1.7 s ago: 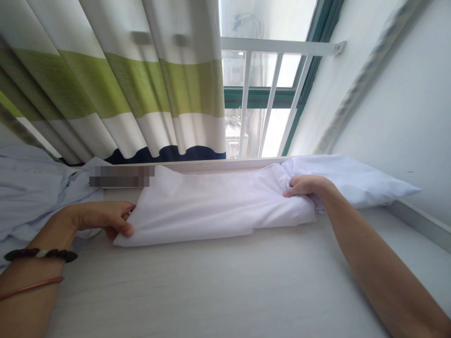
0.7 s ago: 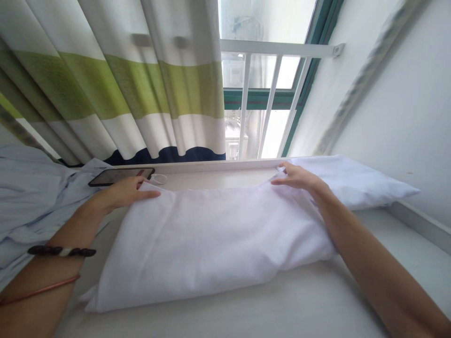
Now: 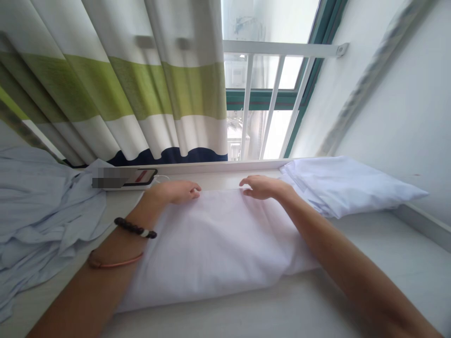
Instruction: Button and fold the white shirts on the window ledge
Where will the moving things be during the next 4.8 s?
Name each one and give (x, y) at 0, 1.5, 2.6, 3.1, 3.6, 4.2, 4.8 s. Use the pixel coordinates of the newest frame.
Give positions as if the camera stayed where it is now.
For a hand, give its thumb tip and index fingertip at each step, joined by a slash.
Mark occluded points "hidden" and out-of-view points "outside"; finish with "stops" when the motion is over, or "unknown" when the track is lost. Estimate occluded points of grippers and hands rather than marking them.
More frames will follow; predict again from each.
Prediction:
white shirt: (218, 241) (222, 246) (224, 244) (223, 246) (225, 247) (227, 242) (230, 237)
left hand: (197, 197)/(199, 193) (229, 196)/(232, 197) (228, 195)/(223, 200) (222, 211)/(218, 209) (230, 221)/(226, 210) (230, 188)/(229, 188) (231, 179)/(227, 184)
right hand: (245, 192)/(240, 186) (263, 204)/(259, 205) (247, 201)/(243, 196) (258, 214)/(250, 212) (250, 206)/(247, 203) (238, 178)/(237, 182) (271, 185)/(268, 174)

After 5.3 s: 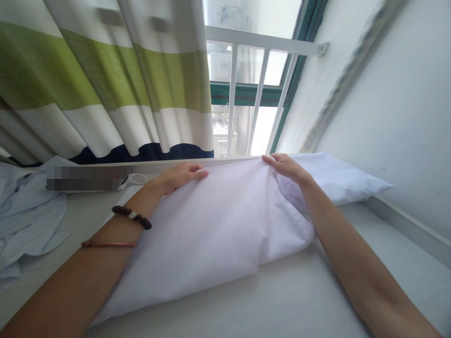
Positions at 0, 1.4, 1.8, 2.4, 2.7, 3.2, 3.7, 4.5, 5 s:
white shirt: (213, 230) (204, 225) (204, 224) (202, 233) (204, 232) (208, 226) (209, 222) (210, 211) (210, 211)
left hand: (212, 173)/(207, 178) (198, 179)/(196, 179) (204, 177)/(203, 173) (215, 200)/(207, 185) (209, 204)/(204, 189) (169, 199)/(172, 189) (176, 211)/(180, 198) (121, 250)/(142, 240) (100, 249)/(106, 239)
right hand: (262, 156)/(269, 166) (275, 206)/(288, 211) (284, 200)/(294, 209) (255, 206)/(255, 192) (245, 199)/(249, 187) (250, 182)/(255, 175) (225, 204)/(228, 190) unknown

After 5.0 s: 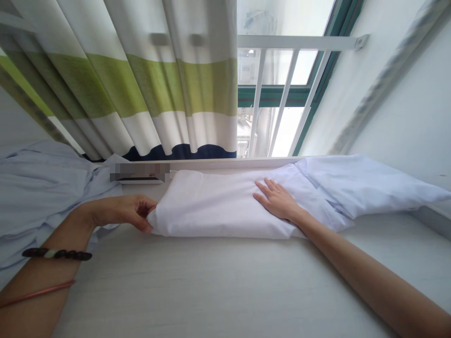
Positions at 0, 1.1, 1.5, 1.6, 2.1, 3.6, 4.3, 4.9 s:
white shirt: (238, 205) (236, 212) (234, 214) (234, 213) (230, 214) (238, 207) (230, 216) (233, 219)
left hand: (154, 227)/(156, 220) (205, 200)/(202, 189) (211, 192)/(207, 190) (224, 182)/(221, 178) (200, 191)/(197, 181) (230, 247)/(219, 241) (233, 187)/(229, 181) (193, 195)/(187, 187)

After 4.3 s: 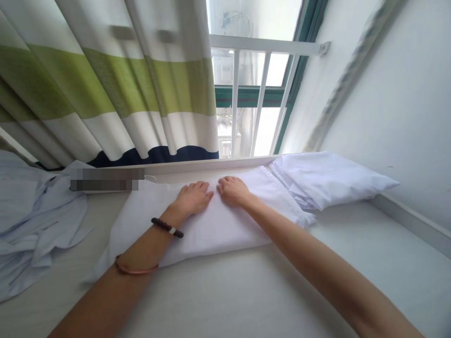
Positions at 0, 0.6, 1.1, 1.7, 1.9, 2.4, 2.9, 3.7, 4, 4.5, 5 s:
white shirt: (210, 220) (213, 223) (215, 218) (209, 227) (212, 225) (209, 230) (216, 225) (207, 223) (155, 247) (185, 222) (191, 215)
left hand: (212, 190)/(209, 184) (170, 202)/(164, 194) (189, 196)/(185, 186) (206, 189)/(202, 183) (190, 196)/(187, 186) (155, 208)/(154, 197) (197, 229)/(202, 209) (160, 208)/(167, 207) (125, 188)/(150, 205) (165, 200)/(162, 198) (173, 205)/(169, 213)
right hand: (218, 185)/(220, 182) (240, 180)/(248, 170) (226, 183)/(230, 176) (210, 183)/(215, 177) (236, 180)/(242, 174) (254, 187)/(265, 182) (267, 183)/(261, 182) unknown

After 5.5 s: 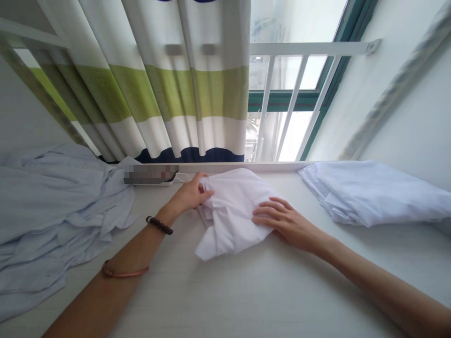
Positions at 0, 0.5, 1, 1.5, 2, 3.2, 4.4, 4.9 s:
white shirt: (235, 207) (256, 200) (252, 198) (257, 198) (257, 200) (249, 205) (247, 215) (239, 220)
left hand: (215, 192)/(206, 180) (215, 204)/(218, 202) (214, 198)/(216, 202) (229, 209)/(225, 210) (235, 210)/(222, 205) (236, 252)/(234, 227) (226, 201)/(231, 203) (242, 207)/(229, 193)
right hand: (272, 222)/(254, 218) (279, 248)/(278, 237) (291, 220)/(289, 222) (287, 224)/(283, 220) (288, 234)/(280, 225) (292, 232)/(288, 234) (269, 277)/(249, 271) (263, 227)/(258, 205)

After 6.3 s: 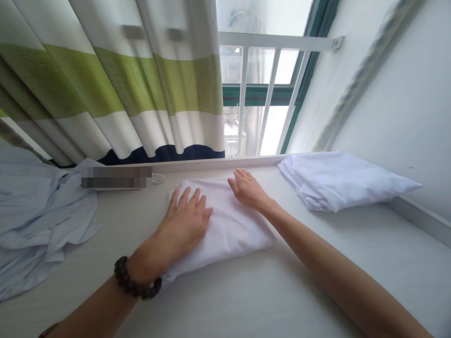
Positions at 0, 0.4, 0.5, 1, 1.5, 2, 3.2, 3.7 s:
white shirt: (218, 222) (217, 218) (218, 218) (218, 224) (215, 221) (214, 209) (288, 160) (327, 148)
left hand: (206, 208)/(204, 195) (217, 229)/(195, 205) (215, 229)/(191, 204) (211, 188)/(207, 179) (199, 185)/(184, 181) (186, 179)/(181, 173) unknown
right hand: (228, 183)/(233, 174) (228, 197)/(237, 182) (227, 196)/(238, 181) (226, 185)/(229, 176) (234, 182)/(246, 178) (235, 183)/(240, 186) (303, 124)/(284, 120) (360, 115)/(348, 117)

